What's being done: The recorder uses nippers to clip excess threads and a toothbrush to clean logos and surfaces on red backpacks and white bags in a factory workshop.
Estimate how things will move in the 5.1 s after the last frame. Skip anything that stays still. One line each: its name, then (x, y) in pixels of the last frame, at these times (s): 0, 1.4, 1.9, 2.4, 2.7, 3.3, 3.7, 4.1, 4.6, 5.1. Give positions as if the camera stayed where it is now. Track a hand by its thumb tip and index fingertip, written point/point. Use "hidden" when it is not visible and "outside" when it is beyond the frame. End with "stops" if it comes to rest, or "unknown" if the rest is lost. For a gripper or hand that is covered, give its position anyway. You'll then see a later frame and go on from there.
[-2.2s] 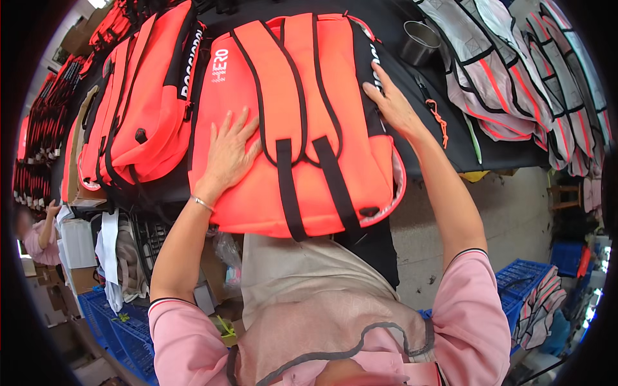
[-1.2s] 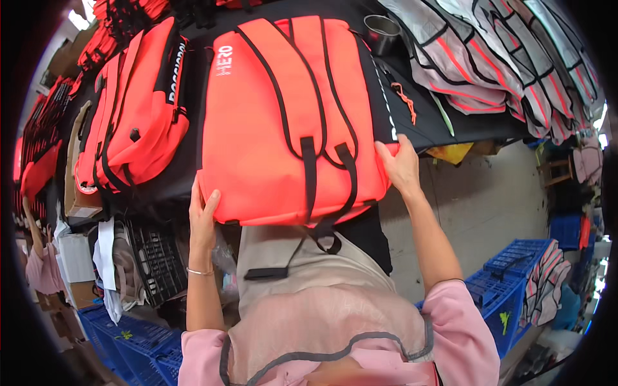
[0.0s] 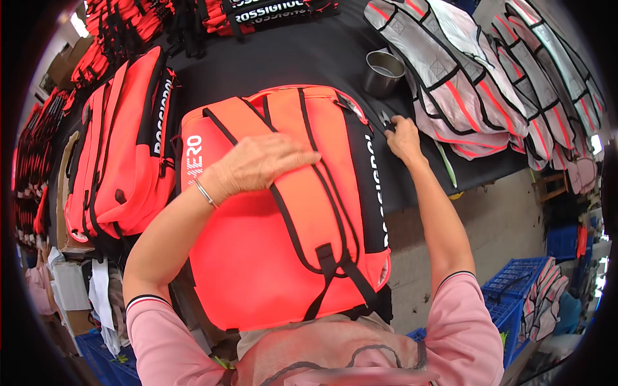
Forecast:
neon red HERO backpack: (285, 207) (278, 226) (277, 227) (277, 227) (279, 223) (275, 221) (278, 220) (277, 216) stops
thread nippers with orange cord: (388, 124) (352, 116) (352, 127) (313, 126) (304, 135) (315, 103) (322, 105) (310, 117) (309, 117) (304, 120)
left hand: (288, 166)/(315, 153) (292, 165)/(288, 154) (306, 146)/(299, 145) (285, 145)/(283, 146) (286, 144)/(284, 145) (351, 223)/(346, 221) (284, 131)/(286, 125) (286, 126)/(285, 124) stops
right hand: (387, 132)/(392, 120) (337, 129)/(343, 128) (336, 133)/(343, 133) (315, 130)/(316, 116) (305, 138)/(308, 126) (304, 109)/(315, 101) (311, 112)/(319, 103) (308, 121)/(318, 112) (310, 120)/(316, 111) (305, 123)/(310, 112)

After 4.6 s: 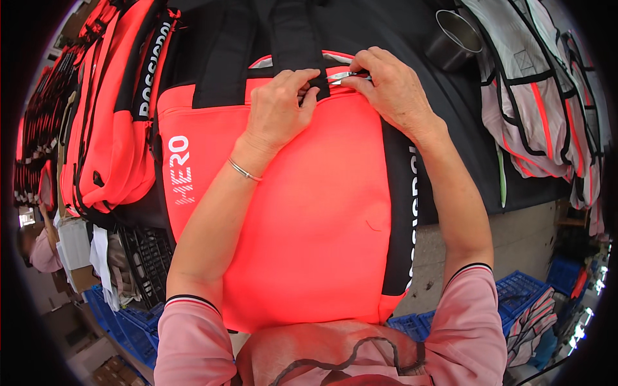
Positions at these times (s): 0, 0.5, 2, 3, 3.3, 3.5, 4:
neon red HERO backpack: (288, 198) (289, 193) (289, 198) (292, 208) stops
thread nippers with orange cord: (348, 75) (340, 78) (336, 81) (339, 77) (338, 79) (339, 79) (338, 64)
left hand: (313, 87)/(316, 77) (314, 81)/(312, 78) (293, 92)/(293, 69) (264, 125)/(263, 113) (242, 118)/(243, 101) (245, 118)/(244, 106) (237, 117)/(234, 115)
right hand: (349, 80)/(359, 69) (341, 82)/(350, 69) (336, 81)/(347, 74) (337, 81)/(352, 70) (346, 82)/(351, 71) (347, 82)/(350, 71) (325, 76)/(341, 64)

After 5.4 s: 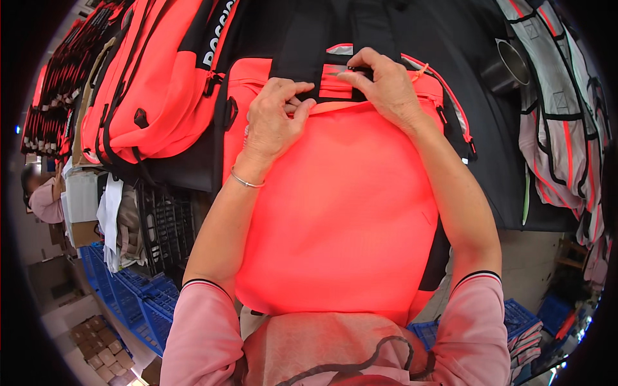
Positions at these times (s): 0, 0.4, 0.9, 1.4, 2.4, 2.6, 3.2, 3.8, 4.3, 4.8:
neon red HERO backpack: (338, 188) (338, 188) (334, 186) (330, 186) (334, 219) (332, 221) (321, 223) (313, 211) (309, 217) (313, 228)
thread nippers with orange cord: (350, 72) (333, 88) (324, 90) (351, 93) (323, 175) (324, 120) (291, 144) (332, 120) (343, 109) (261, 126)
left hand: (302, 95)/(302, 88) (303, 93)/(298, 93) (305, 92)/(296, 95) (320, 138)/(307, 137) (240, 152)/(239, 126) (236, 158)/(241, 129) (243, 150)/(249, 125) (255, 154)/(237, 144) (234, 192)/(225, 170) (278, 265)/(265, 234)
right hand: (338, 79)/(355, 71) (330, 92)/(344, 82) (321, 94)/(332, 84) (333, 115)/(339, 87) (312, 179)/(308, 156) (306, 135)/(309, 129) (268, 135)/(277, 133) (305, 123)/(319, 127) (320, 112)/(323, 105) (240, 136)/(288, 137)

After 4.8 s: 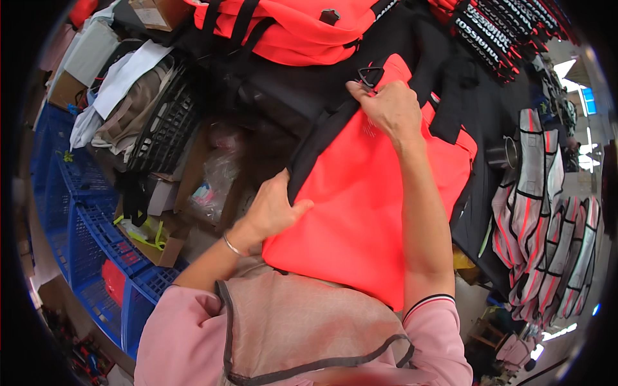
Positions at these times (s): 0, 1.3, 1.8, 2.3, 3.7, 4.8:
neon red HERO backpack: (367, 183) (362, 213) (360, 208) (367, 197) (373, 170) (412, 194)
thread nippers with orange cord: (373, 94) (423, 147) (423, 139) (404, 141) (465, 105) (489, 176)
left hand: (309, 208)/(306, 176) (296, 247)/(295, 205) (296, 224)/(286, 186) (341, 141)/(336, 133) (296, 104)/(289, 105) (464, 172)/(456, 150)
right hand: (354, 89)/(384, 112) (404, 134)/(404, 141) (402, 128)/(403, 134) (386, 128)/(391, 143) (461, 95)/(461, 100) (479, 174)/(473, 178)

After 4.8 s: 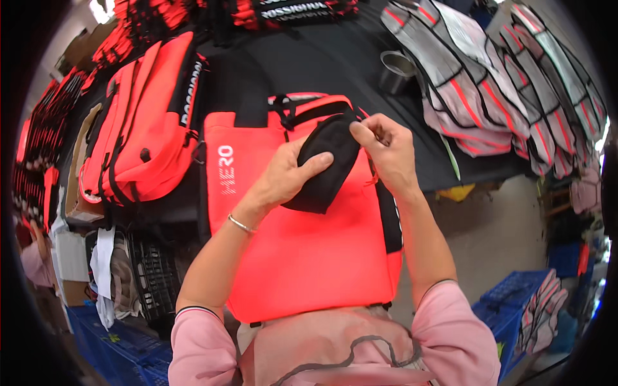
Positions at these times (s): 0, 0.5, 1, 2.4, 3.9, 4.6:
neon red HERO backpack: (304, 212) (316, 213) (315, 211) (309, 218) (272, 221) (282, 216)
thread nippers with orange cord: (369, 122) (394, 175) (376, 206) (393, 208) (358, 210) (388, 206)
left hand: (329, 151)/(322, 133) (356, 211)/(360, 194) (345, 214)/(349, 200) (309, 279)/(309, 278) (340, 277)/(330, 276) (347, 266)/(321, 266)
right hand: (354, 132)/(357, 140) (373, 174)/(370, 186) (374, 210)/(380, 206) (376, 216)/(388, 193) (342, 212)/(347, 214) (373, 209)/(371, 200)

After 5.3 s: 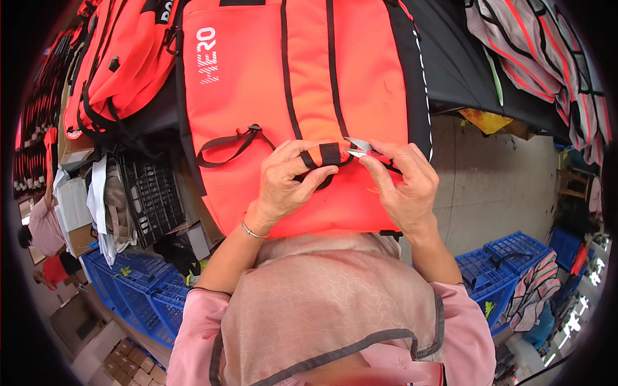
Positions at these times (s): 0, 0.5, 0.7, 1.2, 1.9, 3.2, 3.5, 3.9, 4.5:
thread nippers with orange cord: (365, 150) (361, 152) (361, 154) (355, 147) (361, 152) (363, 154) (360, 156) (375, 130) (351, 154)
right hand: (367, 158)/(377, 144) (364, 161)/(374, 148) (363, 163)/(374, 150) (356, 156)/(366, 144) (363, 161)/(375, 152) (362, 162)/(373, 154) (362, 162)/(374, 155) (378, 136)/(375, 132) (353, 162)/(364, 153)

